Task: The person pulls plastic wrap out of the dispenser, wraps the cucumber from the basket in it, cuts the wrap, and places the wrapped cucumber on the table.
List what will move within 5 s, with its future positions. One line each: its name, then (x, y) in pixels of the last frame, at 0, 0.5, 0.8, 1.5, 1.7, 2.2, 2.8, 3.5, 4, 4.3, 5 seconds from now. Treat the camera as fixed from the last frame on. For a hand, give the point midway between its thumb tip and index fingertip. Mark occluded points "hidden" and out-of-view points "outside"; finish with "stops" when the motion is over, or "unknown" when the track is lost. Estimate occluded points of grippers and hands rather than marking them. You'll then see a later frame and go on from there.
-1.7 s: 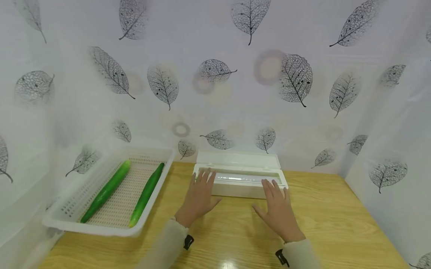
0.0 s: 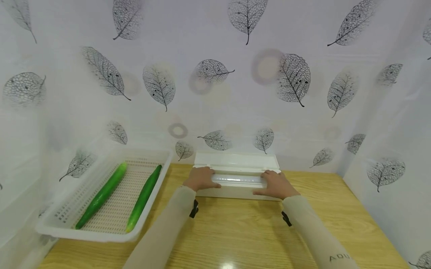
clear plastic wrap: (238, 180) (237, 179) (237, 179) (238, 179) (238, 179) (238, 178) (239, 177) (240, 174) (240, 172) stops
left hand: (217, 181) (213, 176) (209, 175) (206, 172) (206, 174) (205, 170) (204, 168) (204, 166) (204, 163) (204, 161) (203, 158)
right hand: (257, 185) (257, 182) (263, 178) (270, 178) (271, 179) (272, 176) (276, 172) (279, 167) (281, 164) (282, 162) (285, 159)

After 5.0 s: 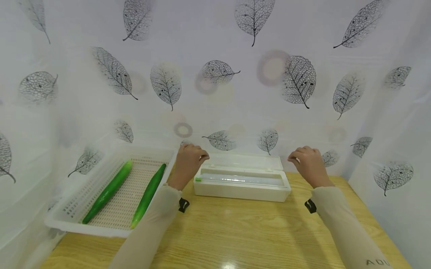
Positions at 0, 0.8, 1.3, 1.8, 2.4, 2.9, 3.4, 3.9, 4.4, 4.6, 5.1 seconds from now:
clear plastic wrap: (245, 170) (247, 170) (248, 169) (249, 169) (250, 170) (251, 174) (252, 181) (251, 197) (246, 216) stops
left hand: (208, 157) (207, 156) (207, 157) (206, 158) (206, 162) (203, 172) (201, 183) (202, 217) (199, 250) (199, 253) (198, 254)
right hand: (289, 160) (294, 158) (298, 158) (302, 158) (307, 158) (312, 164) (317, 184) (316, 218) (303, 253) (298, 256) (294, 255)

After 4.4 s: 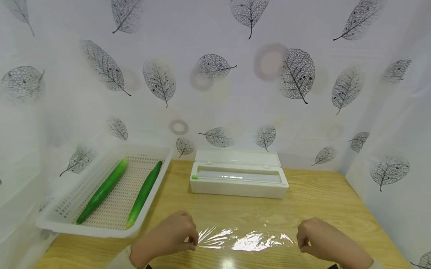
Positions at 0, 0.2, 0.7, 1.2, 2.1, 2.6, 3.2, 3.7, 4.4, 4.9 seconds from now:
left hand: (194, 250) (195, 253) (195, 254) (194, 253) (206, 241) (206, 241) (203, 242) (204, 226) (148, 162) (148, 182)
right hand: (300, 252) (295, 255) (291, 254) (288, 255) (280, 245) (279, 243) (278, 236) (283, 187) (278, 184) (278, 185)

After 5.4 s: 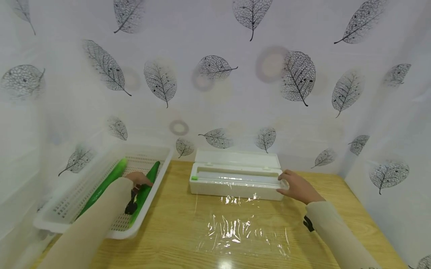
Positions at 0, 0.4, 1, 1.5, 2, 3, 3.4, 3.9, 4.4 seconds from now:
dark green cucumber: (143, 192) (141, 184) (150, 155) (208, 178) (225, 194) (239, 205) (238, 225) (238, 231) (238, 232)
left hand: (148, 185) (145, 172) (159, 147) (212, 179) (233, 195) (228, 209) (229, 230) (227, 235) (213, 234)
right hand: (278, 187) (278, 186) (277, 184) (264, 174) (247, 193) (259, 210) (259, 230) (260, 237) (260, 237)

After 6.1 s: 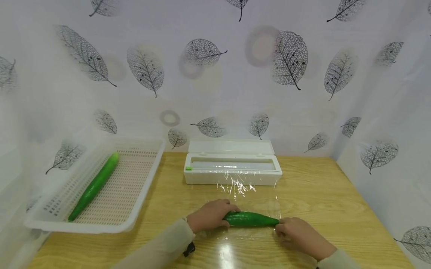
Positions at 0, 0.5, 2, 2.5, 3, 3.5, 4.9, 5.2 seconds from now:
clear plastic wrap: (236, 205) (236, 205) (235, 201) (235, 199) (235, 198) stops
left hand: (235, 220) (235, 220) (235, 221) (238, 223) (237, 217) (237, 214) (237, 213) (237, 210)
right hand: (281, 242) (278, 231) (269, 219) (266, 221) (265, 218) (254, 218) stops

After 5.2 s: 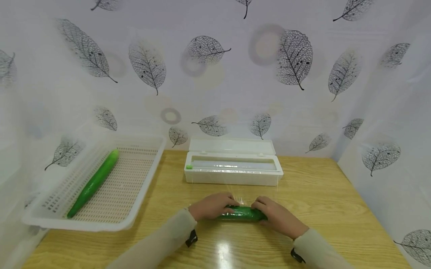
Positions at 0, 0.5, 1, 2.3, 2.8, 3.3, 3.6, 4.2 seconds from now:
left hand: (237, 210) (217, 212) (214, 217) (220, 198) (227, 215) (226, 210) (225, 210) (224, 208)
right hand: (255, 218) (255, 217) (255, 217) (254, 215) (254, 215) (254, 213) (253, 212) (252, 210)

